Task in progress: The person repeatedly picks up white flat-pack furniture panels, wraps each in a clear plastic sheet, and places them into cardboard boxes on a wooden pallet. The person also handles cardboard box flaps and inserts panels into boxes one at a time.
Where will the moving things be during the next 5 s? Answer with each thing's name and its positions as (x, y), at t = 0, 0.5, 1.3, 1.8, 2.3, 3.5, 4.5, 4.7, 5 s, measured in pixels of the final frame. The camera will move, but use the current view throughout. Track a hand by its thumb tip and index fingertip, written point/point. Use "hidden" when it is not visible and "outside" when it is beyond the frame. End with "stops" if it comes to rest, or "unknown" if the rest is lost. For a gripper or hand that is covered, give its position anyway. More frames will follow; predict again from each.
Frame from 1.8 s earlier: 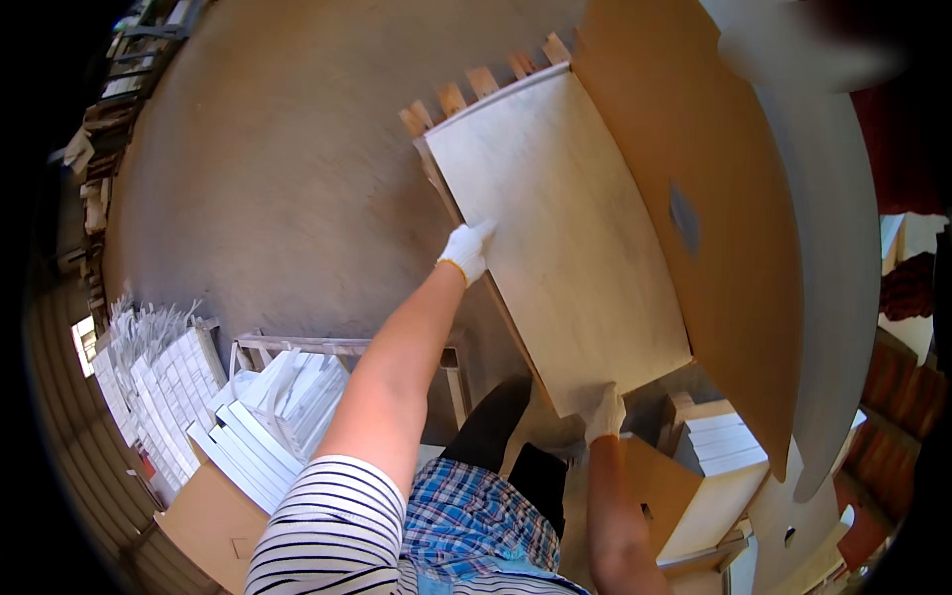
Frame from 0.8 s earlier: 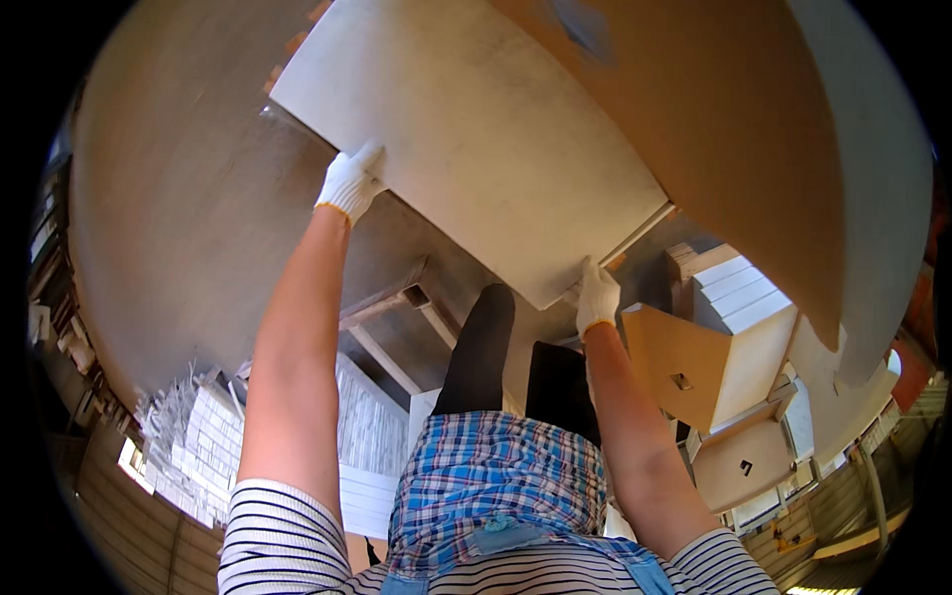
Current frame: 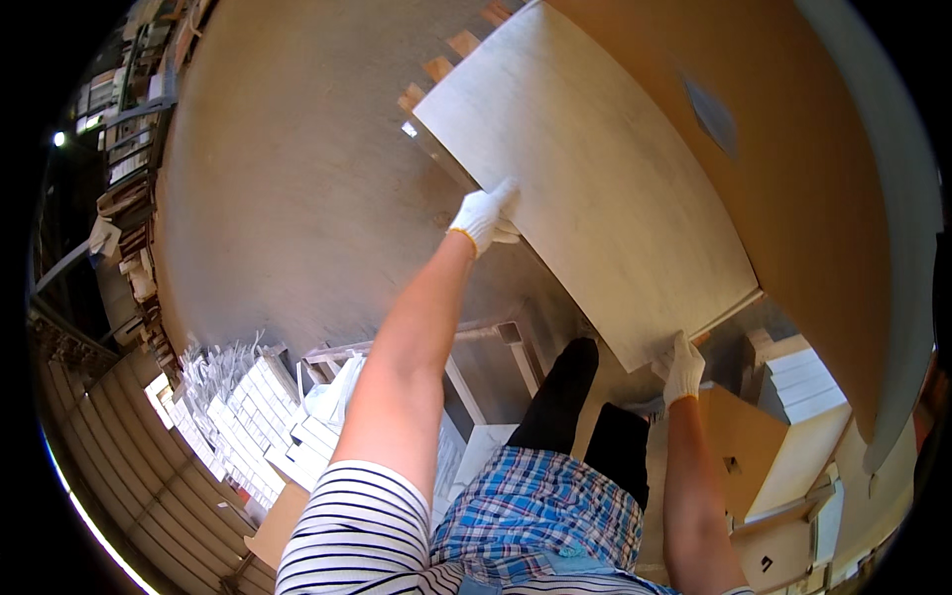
white cardboard box with diamond cutout lid: (684, 149) (684, 149) (684, 149) (631, 166) (599, 187) (586, 207) (571, 177) stops
left hand: (511, 181)/(511, 199) (495, 167)/(478, 176) (583, 280)/(582, 281) (593, 296)/(622, 296) (511, 214)/(511, 221) (505, 202)/(512, 202) (536, 195)/(538, 198) (538, 194)/(538, 196) (525, 188)/(529, 191)
right hand: (683, 329)/(673, 336) (708, 369)/(707, 354) (851, 352)/(922, 315) (683, 356)/(678, 326) (583, 347)/(589, 315) (715, 279)/(745, 276) (604, 349)/(590, 336) (610, 348)/(595, 336) (615, 347)/(600, 337)

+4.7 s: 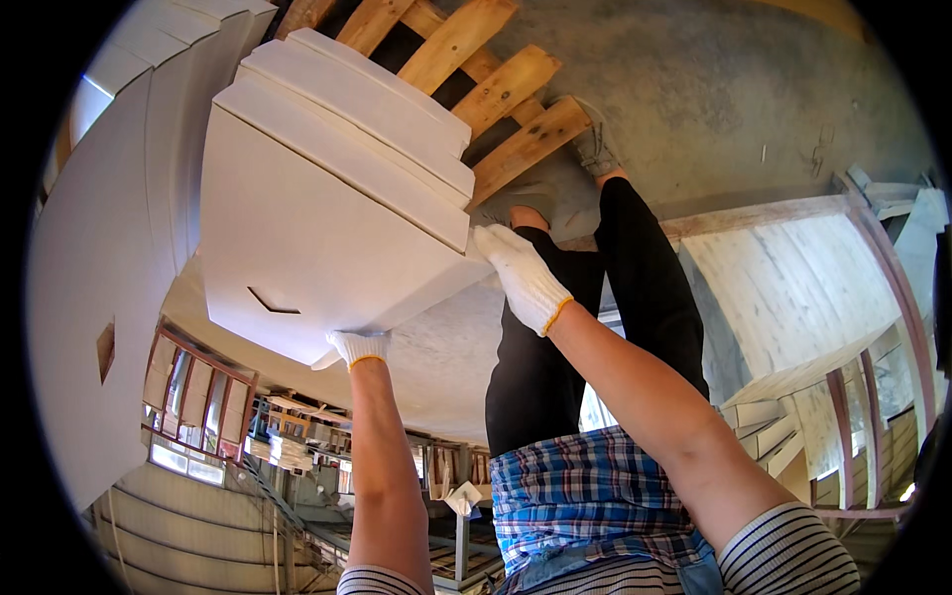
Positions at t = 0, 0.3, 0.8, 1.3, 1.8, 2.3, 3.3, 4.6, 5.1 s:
white cardboard box with diamond cutout lid: (335, 223) (333, 225) (335, 220) (325, 236) (295, 312) (294, 397) (307, 417) (293, 425) (276, 356)
left hand: (328, 306)/(344, 284) (331, 311)/(345, 289) (328, 296)/(338, 273) (340, 316)/(349, 284) (354, 307)/(393, 284) (330, 343)/(335, 322) (323, 330)/(324, 321) (324, 325)/(341, 328) (300, 338)/(309, 323)
right hand: (482, 232)/(470, 246) (475, 230)/(469, 243) (492, 237)/(479, 243) (500, 199)/(504, 176) (401, 303)/(360, 304) (404, 286)/(355, 292) (409, 278)/(350, 291) (382, 299)/(346, 304) (241, 171)/(213, 149)

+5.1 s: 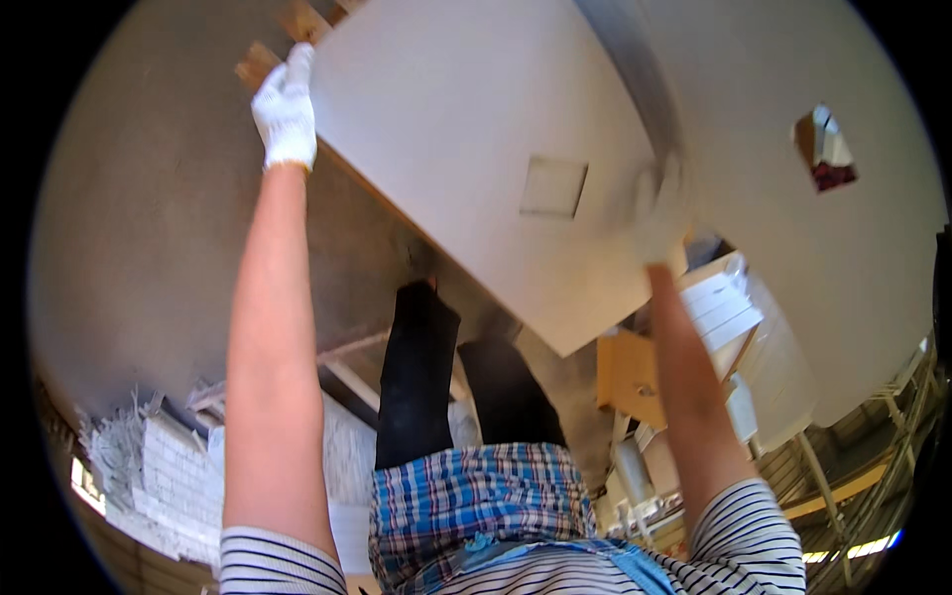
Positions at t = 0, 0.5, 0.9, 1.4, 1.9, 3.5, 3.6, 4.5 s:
white cardboard box with diamond cutout lid: (498, 164) (503, 192) (492, 259) (441, 339) stops
white cardboard box with diamond cutout lid: (257, 593) (257, 593) (257, 593) (257, 593) outside outside outside (388, 510)
left hand: (301, 49)/(310, 58) (284, 50)/(291, 59) (262, 123)/(222, 148) (421, 435)/(424, 428) (341, 567)/(343, 568) outside unknown
right hand: (636, 180)/(660, 160) (655, 175)/(652, 180) (612, 201)/(640, 176) (569, 370)/(566, 352) (520, 320)/(516, 297) (480, 552)/(467, 532) (469, 585)/(453, 581) outside

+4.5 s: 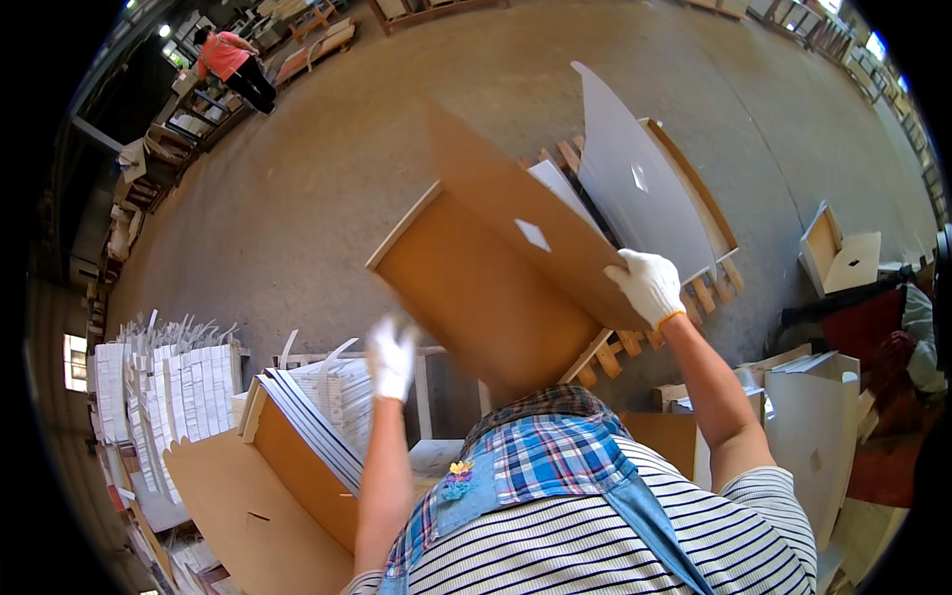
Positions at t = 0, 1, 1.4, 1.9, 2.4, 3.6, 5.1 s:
white cardboard box with diamond cutout lid: (506, 271) (580, 233) (583, 257) stops
white marble-look panel: hidden hidden hidden (732, 478) (732, 478) (738, 472) (731, 499)
left hand: (411, 330)/(398, 320) (464, 425)/(459, 426) (464, 400)/(460, 399) (504, 393)/(498, 393) (587, 409)/(579, 401) (741, 461)/(754, 454) (740, 518)/(741, 506)
right hand: (611, 270)/(620, 264) (656, 218)/(663, 183) (699, 257)/(713, 229) (631, 550)/(642, 555) (626, 565)/(627, 566) (745, 477)/(753, 471) (716, 535)/(724, 524)

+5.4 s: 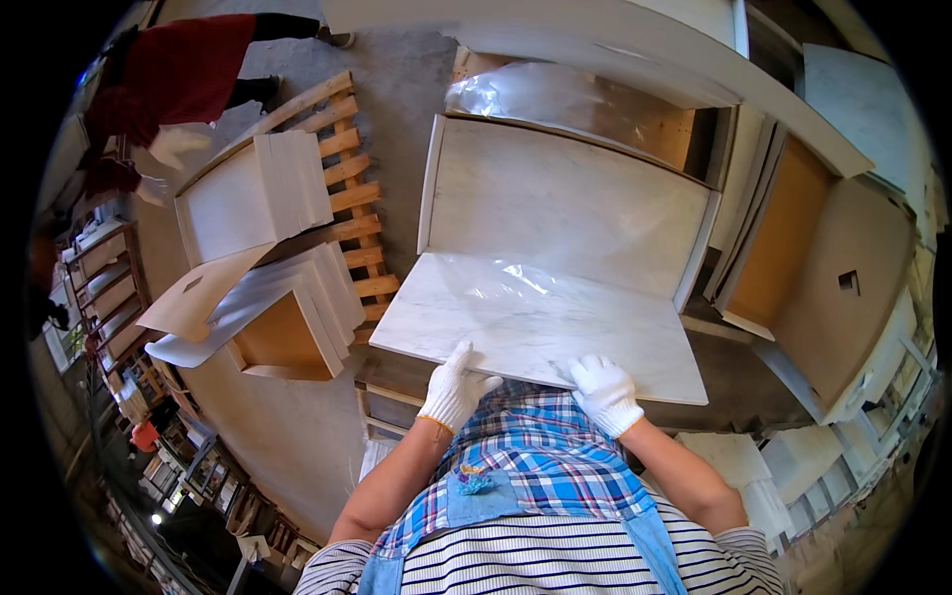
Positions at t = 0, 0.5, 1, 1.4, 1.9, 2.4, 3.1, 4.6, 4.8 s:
white marble-look panel: (538, 323) (544, 329) (535, 331) (543, 328) (544, 332) (543, 335) (545, 325) (296, 338) (289, 319)
clear plastic sheet: (543, 260) (565, 262) (552, 255) (556, 271) (547, 332) (543, 332) (542, 328) (292, 338) (287, 319)
left hand: (466, 342)/(477, 341) (494, 403)/(487, 411) (519, 305)/(506, 261) (443, 299)/(444, 300) (426, 338)/(430, 335) (454, 322)/(415, 312) (451, 323)/(416, 322) (251, 353)/(246, 350) (252, 330)/(248, 328)
right hand: (579, 387)/(574, 370) (653, 281)/(672, 244) (657, 208)/(660, 185) (676, 283)/(677, 274) (646, 378)/(653, 376) (666, 358)/(679, 361) (696, 345)/(689, 346) (375, 332)/(386, 331) (352, 327)/(365, 324)

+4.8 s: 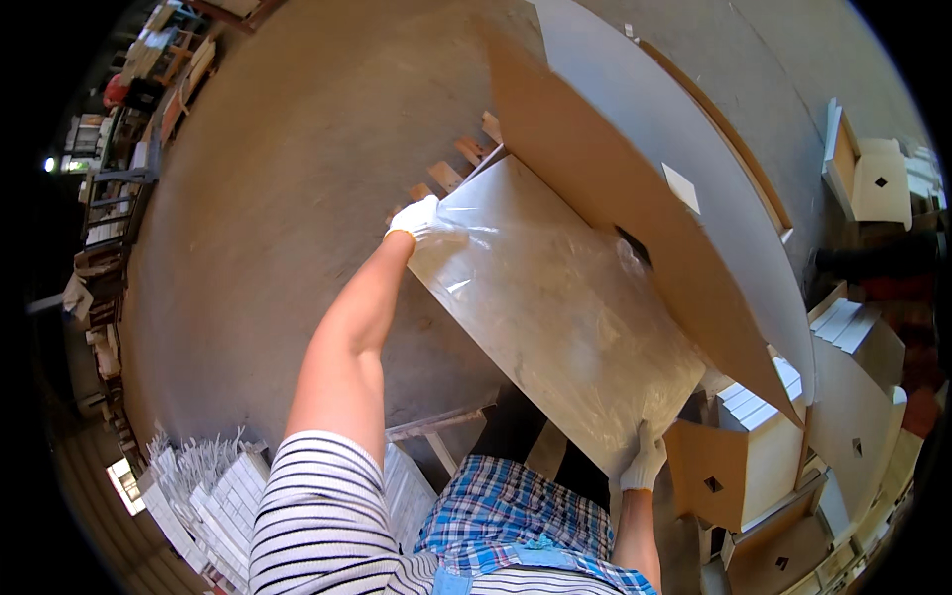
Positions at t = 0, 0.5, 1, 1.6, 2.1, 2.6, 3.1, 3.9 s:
white marble-look panel: (553, 309) (552, 282) (551, 285) (552, 285) (556, 276) stops
clear plastic sheet: (558, 309) (555, 281) (551, 287) (553, 288) (559, 280) (555, 274) (567, 281) (552, 276)
left hand: (461, 236)/(437, 215) (472, 220)/(441, 201) (481, 275)/(440, 274) (489, 286)/(463, 297) (539, 313)/(525, 307) (566, 323)/(577, 293) (523, 194)/(513, 171) (476, 220)/(467, 222)
right hand: (647, 422)/(643, 422) (638, 391)/(634, 392) (638, 386)/(635, 393) (630, 400)/(637, 408) (601, 378)/(614, 355) (585, 344)/(593, 319) (651, 324)/(661, 302) (524, 288)/(531, 277)

